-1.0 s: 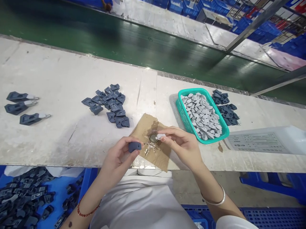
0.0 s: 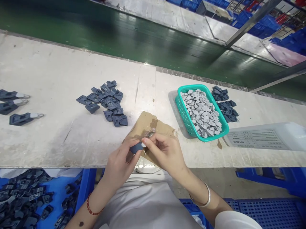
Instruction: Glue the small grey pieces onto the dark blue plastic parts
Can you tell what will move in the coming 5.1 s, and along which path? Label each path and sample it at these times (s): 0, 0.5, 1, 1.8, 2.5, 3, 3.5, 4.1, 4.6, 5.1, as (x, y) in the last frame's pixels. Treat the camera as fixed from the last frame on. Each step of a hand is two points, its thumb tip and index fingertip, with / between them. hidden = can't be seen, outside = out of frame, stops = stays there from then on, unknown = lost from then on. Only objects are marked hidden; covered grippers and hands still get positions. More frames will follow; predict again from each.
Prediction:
dark blue plastic part: (136, 148) (137, 149) (137, 149) (38, 129) (32, 130) stops
small grey piece: (144, 144) (144, 146) (144, 148) (49, 122) stops
dark blue plastic part: (117, 121) (117, 121) (117, 121) (117, 121) (117, 122) (120, 134) (118, 132) (135, 141) (138, 146) (137, 147)
small grey piece: hidden hidden hidden hidden (171, 131) (161, 134) (153, 136) (159, 135) (151, 140) (146, 145)
left hand: (138, 150)/(140, 142) (139, 152)/(141, 144) (139, 150)/(143, 147) (63, 131)/(52, 118) (118, 128)/(118, 127) (116, 137)/(120, 125) (122, 137)/(122, 125) (137, 143)/(135, 141) (142, 149)/(141, 142) (142, 150)/(141, 142)
right hand: (143, 139)/(148, 150) (142, 141)/(149, 150) (136, 143)/(140, 147) (201, 126)/(201, 129) (174, 128)/(174, 134) (148, 134)/(152, 138) (151, 132)/(153, 138) (160, 131)/(158, 133) (153, 138)/(151, 139) (150, 145)/(147, 148)

